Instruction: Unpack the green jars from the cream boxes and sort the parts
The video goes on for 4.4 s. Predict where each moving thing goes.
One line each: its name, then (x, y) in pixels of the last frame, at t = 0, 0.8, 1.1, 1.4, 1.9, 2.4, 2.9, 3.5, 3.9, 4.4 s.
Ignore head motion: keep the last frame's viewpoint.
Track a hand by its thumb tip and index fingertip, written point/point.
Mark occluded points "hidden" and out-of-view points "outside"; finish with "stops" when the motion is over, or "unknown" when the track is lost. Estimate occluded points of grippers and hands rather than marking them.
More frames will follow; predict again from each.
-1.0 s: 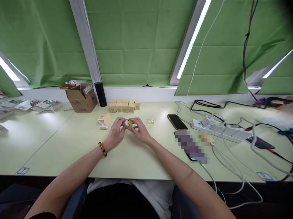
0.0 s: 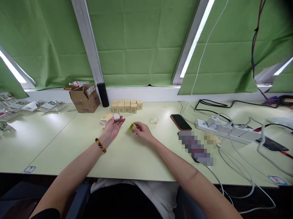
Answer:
green jar lid: (132, 127) (130, 133) (130, 137) (130, 138) (133, 132) (134, 129) (134, 125) (133, 126) (131, 124) (134, 123)
small pale pink insert: (117, 117) (129, 114) (137, 116) (144, 119) stops
left hand: (114, 115)/(118, 115) (130, 117)/(130, 112) (140, 118)/(139, 116) (146, 122)/(144, 119) (144, 123)/(145, 119) (130, 119)/(134, 112) (132, 134)/(135, 121) (130, 126)/(131, 123) (129, 126)/(130, 123) (130, 128)/(130, 128)
right hand: (132, 128)/(131, 125) (130, 135)/(129, 132) (131, 140)/(129, 134) (133, 141)/(128, 135) (136, 135)/(131, 130) (138, 131)/(131, 125) (137, 127)/(135, 120) (133, 131)/(133, 117) (133, 130)/(133, 118) (138, 120)/(134, 120)

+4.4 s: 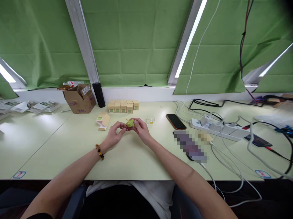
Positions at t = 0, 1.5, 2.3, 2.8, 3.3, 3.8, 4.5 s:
green jar lid: (130, 123) (130, 129) (128, 125) (128, 126) (129, 127) (127, 127) (128, 129)
left hand: (126, 128)/(126, 128) (126, 128)/(130, 124) (124, 126)/(125, 126) (125, 127)/(126, 127) (126, 129)/(129, 121) (127, 129)/(126, 123) (128, 131)/(128, 125)
right hand: (134, 120)/(130, 120) (133, 124)/(129, 125) (127, 131)/(128, 122) (127, 131)/(127, 122) (131, 130)/(128, 121) (131, 128)/(127, 127) (130, 127)/(129, 130)

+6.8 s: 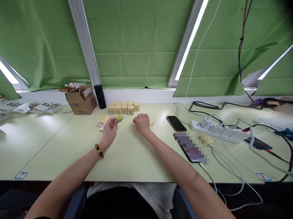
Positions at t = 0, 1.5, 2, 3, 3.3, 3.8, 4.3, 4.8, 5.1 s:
cream box with green label: (136, 106) (136, 106) (136, 106) (136, 106) (136, 106) (138, 107) (140, 108) (139, 109) (123, 127)
left hand: (118, 120)/(117, 120) (117, 122)/(117, 127) (117, 125)/(117, 128) (125, 115)/(127, 116) (132, 108)/(132, 105) (136, 110)/(135, 100) (138, 110)/(138, 106) (136, 110)/(134, 102) (119, 129)/(119, 121)
right hand: (137, 121)/(134, 123) (129, 137)/(127, 138) (129, 137)/(127, 138) (129, 138)/(126, 137) (129, 138)/(126, 137) (128, 138)/(126, 137) (128, 139)/(127, 138) (129, 138)/(128, 138) (131, 135)/(130, 130)

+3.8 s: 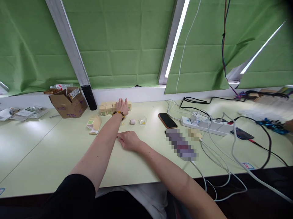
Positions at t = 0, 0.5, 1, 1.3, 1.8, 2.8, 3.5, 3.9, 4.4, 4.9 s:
cream box with green label: (129, 106) (131, 108) (127, 109) (112, 129) (114, 134) (116, 134) (117, 132) (117, 132) (118, 131) (116, 128)
left hand: (128, 109)/(126, 100) (130, 110)/(129, 105) (126, 110)/(124, 102) (110, 131)/(109, 122) (112, 137)/(113, 127) (112, 139)/(113, 126) (108, 136)/(112, 131) (108, 134)/(111, 131) (103, 131)/(108, 127) (117, 136)/(114, 123)
right hand: (120, 140)/(118, 139) (120, 140)/(119, 139) (121, 139)/(120, 140) (123, 136)/(122, 131) (118, 141)/(118, 131) (119, 141)/(118, 127) (124, 136)/(121, 126) (120, 138)/(120, 124) (121, 136)/(120, 126) (115, 133)/(121, 125)

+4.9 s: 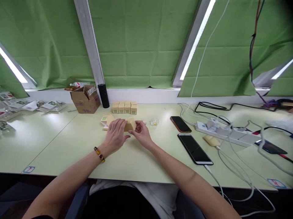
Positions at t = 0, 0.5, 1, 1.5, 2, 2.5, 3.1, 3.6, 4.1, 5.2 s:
cream box with green label: (130, 126) (128, 127) (129, 129) (128, 129) (128, 128) (128, 128) (128, 127) (125, 124) (127, 124) (119, 118)
clear jar with green lid: hidden hidden hidden hidden hidden hidden (125, 125) (125, 125) (126, 126) (133, 130)
left hand: (129, 134)/(128, 121) (124, 131)/(129, 123) (123, 132)/(130, 126) (125, 133)/(130, 124) (124, 132)/(127, 123) (125, 132)/(127, 124) (125, 132)/(126, 119) (124, 130)/(122, 116) (122, 130)/(126, 118) (115, 124)/(116, 114)
right hand: (128, 130)/(133, 123) (131, 130)/(133, 120) (130, 133)/(133, 120) (131, 133)/(133, 121) (137, 127)/(139, 117) (143, 121)/(143, 117) (144, 125)/(138, 119) (135, 131)/(130, 130) (134, 131)/(131, 130) (135, 125)/(137, 127)

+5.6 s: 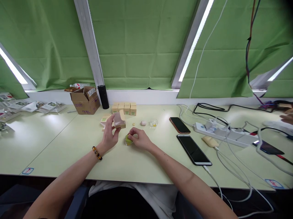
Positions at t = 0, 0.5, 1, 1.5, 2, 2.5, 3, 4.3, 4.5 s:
cream box with green label: (119, 120) (124, 122) (129, 126) (133, 121) (134, 120) (132, 122) stops
left hand: (119, 128)/(114, 116) (118, 124)/(125, 120) (121, 125)/(126, 119) (127, 130)/(127, 118) (132, 125)/(132, 118) (130, 128)/(129, 120) (129, 130)/(128, 121) (134, 133)/(130, 121) (131, 129)/(130, 121)
right hand: (129, 136)/(129, 136) (132, 127)/(128, 125) (132, 129)/(127, 127) (137, 122)/(134, 125) (138, 120)/(136, 121) (135, 123)/(134, 121) (134, 124)/(134, 121) (137, 122)/(132, 123) (137, 122)/(133, 122)

